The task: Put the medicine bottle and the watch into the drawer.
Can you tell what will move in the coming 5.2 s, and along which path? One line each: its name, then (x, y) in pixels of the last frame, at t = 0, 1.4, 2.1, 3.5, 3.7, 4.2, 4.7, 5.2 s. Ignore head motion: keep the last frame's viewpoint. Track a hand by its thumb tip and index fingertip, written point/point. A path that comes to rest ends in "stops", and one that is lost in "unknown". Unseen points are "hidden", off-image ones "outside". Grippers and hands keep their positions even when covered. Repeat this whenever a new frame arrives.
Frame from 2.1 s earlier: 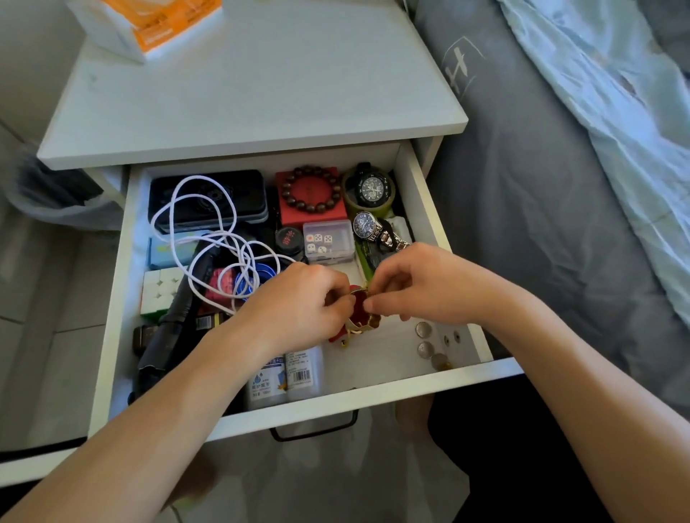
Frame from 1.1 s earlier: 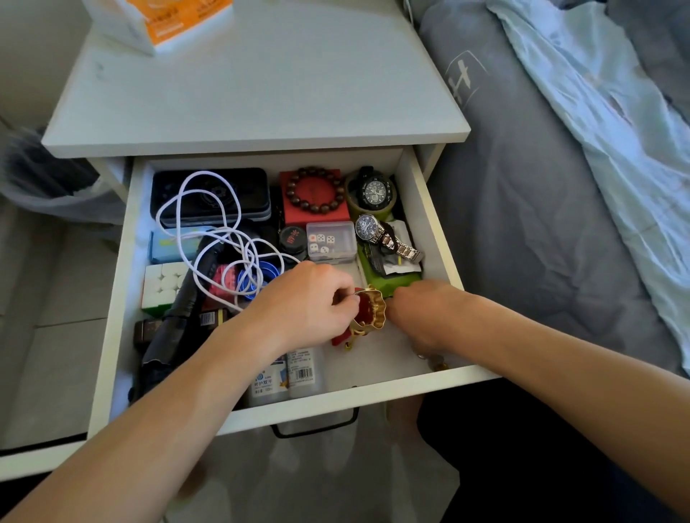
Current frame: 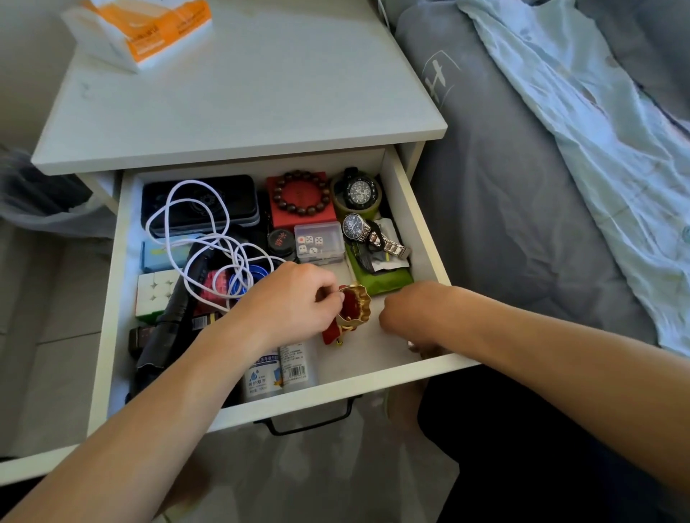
red drawstring pouch with gold trim: (347, 311) (342, 311) (338, 313) (332, 292) (322, 274) (329, 280) (335, 287) (340, 294)
silver coin: (414, 346) (370, 321) hidden hidden hidden hidden hidden hidden
dull metal coin: (428, 353) hidden (365, 334) hidden (336, 361) (349, 351) (348, 324) (347, 292)
left hand: (342, 292)/(334, 313) (337, 291)/(328, 314) (334, 292)/(327, 313) (318, 267)/(317, 290) (311, 258)/(307, 282) (319, 264)/(316, 289) (329, 274)/(321, 299) (331, 283)/(329, 302)
right hand: (414, 338)/(398, 322) (365, 316)/(376, 308) (360, 332)/(373, 321) (358, 302)/(361, 312) (330, 362)/(366, 353) (344, 352)/(364, 330) (361, 326)/(357, 312) (350, 282)/(342, 276)

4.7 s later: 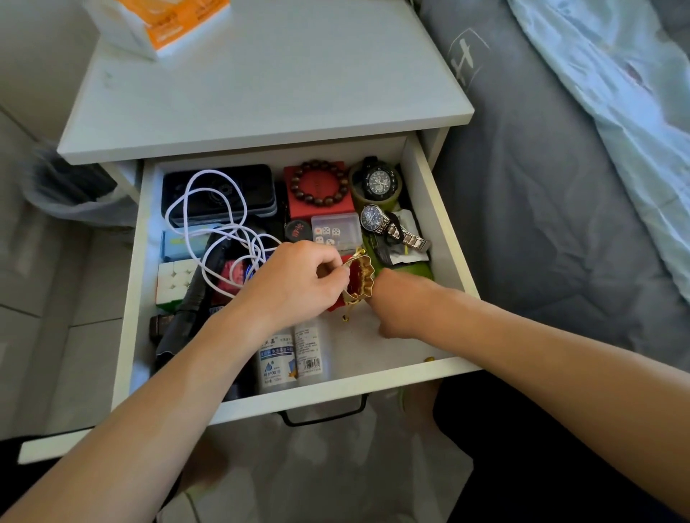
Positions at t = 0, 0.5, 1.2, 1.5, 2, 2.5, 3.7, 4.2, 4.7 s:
red drawstring pouch with gold trim: (356, 279) (361, 287) (372, 297) (369, 302) (369, 308) (376, 300) (360, 264) (361, 267) (374, 264)
dull metal coin: (368, 317) (368, 285) hidden hidden hidden hidden hidden hidden hidden
left hand: (350, 266)/(341, 291) (351, 275)/(349, 294) (364, 284)/(351, 305) (363, 287)/(354, 307) (361, 287)/(355, 304) (379, 269)/(372, 273) (311, 205)/(323, 228) (367, 270)/(379, 245) (355, 248)/(380, 264)
right hand: (380, 320)/(376, 305) (371, 274)/(363, 268) (424, 359)/(416, 339) (407, 358)/(409, 358) (384, 283)/(386, 280) (379, 255)/(384, 270) (357, 269)/(358, 250) (361, 265)/(360, 270) (423, 231)/(413, 213)

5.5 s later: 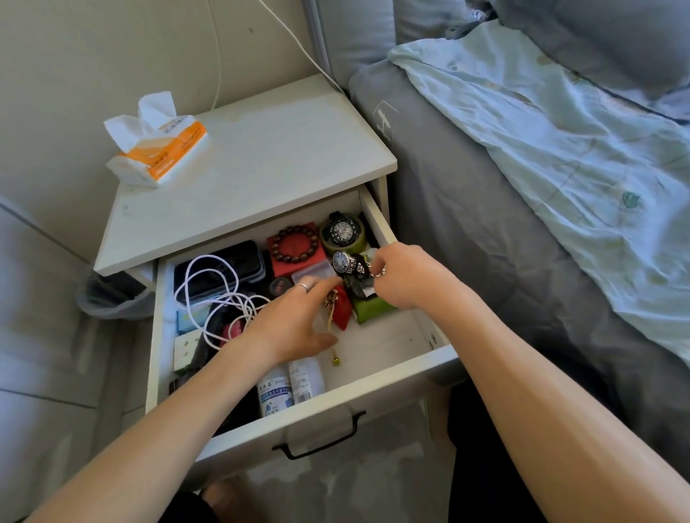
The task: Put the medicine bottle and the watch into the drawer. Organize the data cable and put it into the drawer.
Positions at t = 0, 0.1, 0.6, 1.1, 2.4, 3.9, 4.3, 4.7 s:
red drawstring pouch with gold trim: (340, 307) (343, 308) (340, 303) (344, 298) (338, 307) (327, 313) stops
black flashlight: (207, 347) (207, 347) (207, 347) (207, 347) (207, 347) (197, 326) (171, 338) (179, 342)
white data cable: (220, 300) (220, 300) (220, 300) (220, 300) (220, 300) (220, 300) (219, 302) (204, 302)
left hand: (334, 335)/(339, 276) (330, 321)/(344, 279) (333, 313)/(329, 276) (335, 297)/(333, 289) (336, 309)/(335, 293) (216, 336)/(191, 320) (170, 340)/(159, 326) (171, 350)/(178, 335)
right hand: (379, 277)/(376, 273) (379, 282)/(376, 275) (344, 306)/(339, 284) (349, 285)/(350, 288) (352, 293)/(357, 291) (268, 360)/(266, 308) (248, 315)/(270, 320) (257, 324)/(258, 295)

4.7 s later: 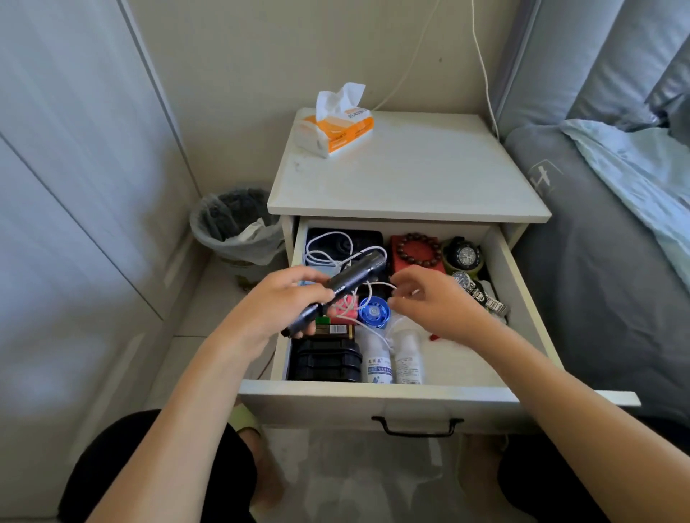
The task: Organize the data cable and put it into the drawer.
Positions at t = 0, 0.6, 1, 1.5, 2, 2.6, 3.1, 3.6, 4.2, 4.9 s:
black flashlight: (336, 288) (456, 318) (442, 305) (469, 357) (447, 373) (437, 377) (434, 379) (435, 375) (434, 380) (428, 381)
white data cable: (343, 264) (326, 274) stops
left hand: (328, 292)/(333, 282) (447, 328)/(449, 323) (439, 315)/(442, 316) (465, 360)/(460, 357) (459, 372)/(452, 367) (407, 338)/(435, 352) (393, 371)/(420, 364) (398, 377)/(418, 369) (397, 379)/(417, 373) (386, 363)/(419, 350)
right hand: (384, 299)/(386, 275) (492, 324)/(498, 314) (516, 316)/(508, 319) (501, 303)/(482, 299) (504, 313)/(491, 306) (462, 378)/(444, 373) (459, 379)/(441, 375) (448, 374)/(446, 374) (451, 379)/(447, 382) (450, 376)/(436, 367)

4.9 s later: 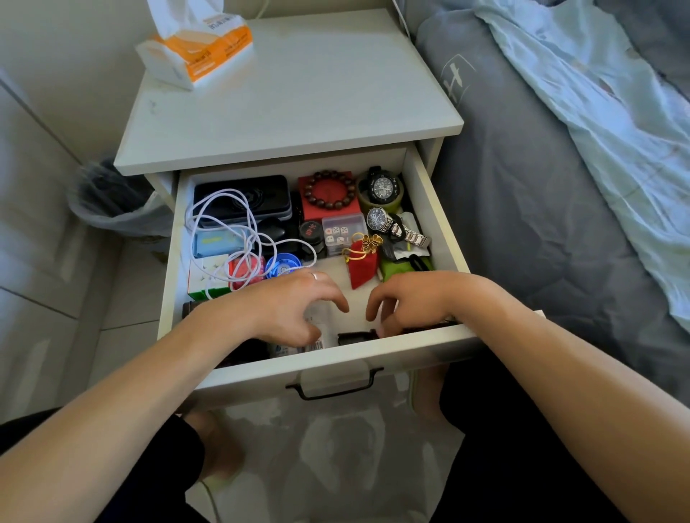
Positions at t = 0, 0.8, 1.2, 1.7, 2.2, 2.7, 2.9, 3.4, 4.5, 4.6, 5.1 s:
black flashlight: (370, 335) (387, 336) (387, 336) (387, 336) (386, 340) (394, 337) stops
white data cable: (234, 239) (234, 239) (234, 239) (234, 239) (234, 239) (234, 239) (234, 239) (234, 239) (223, 228) (226, 227) (247, 230)
left hand: (312, 330)/(349, 309) (405, 261)/(423, 255) (430, 244)/(436, 241) (422, 282)/(432, 270) (444, 328)/(442, 319) (409, 335)/(394, 331) (404, 334)/(391, 331) (331, 296)/(341, 292) (310, 265)/(309, 266) (323, 261)/(321, 257) (245, 208)/(254, 237)
right hand: (383, 331)/(370, 323) (456, 284)/(467, 278) (451, 273)/(467, 266) (451, 273)/(463, 267) (451, 271)/(461, 266) (438, 273)/(435, 265) (432, 275)/(429, 269) (383, 294)/(380, 290) (363, 278)/(360, 272) (380, 274)/(372, 270) (326, 259)/(324, 230)

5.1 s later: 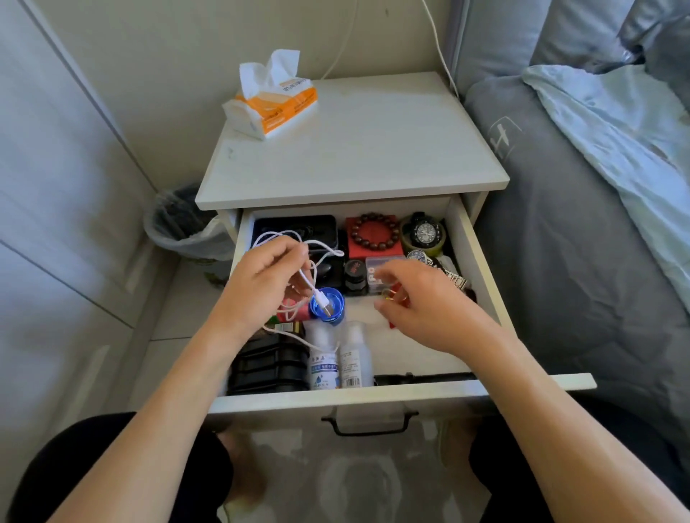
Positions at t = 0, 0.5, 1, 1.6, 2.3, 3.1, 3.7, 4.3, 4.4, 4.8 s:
white data cable: (299, 264) (307, 278) (303, 263) (286, 274) (323, 330) (315, 238) outside (349, 361) (355, 344) (370, 362)
left hand: (305, 248)/(310, 274) (306, 289)/(298, 272) (290, 266)/(287, 285) (255, 263)/(273, 262) (320, 334)/(318, 316) (302, 207)/(309, 234) outside/(290, 508) (344, 354)/(355, 394) (354, 338)/(362, 374) (349, 368)/(356, 410)
right hand: (372, 299)/(370, 271) (347, 295)/(360, 311) (373, 277)/(373, 296) (419, 308)/(407, 336) (383, 337)/(390, 341) (400, 274)/(393, 266) (480, 438)/(380, 442) (458, 358)/(405, 339) (414, 347)/(381, 320) (416, 370)/(406, 362)

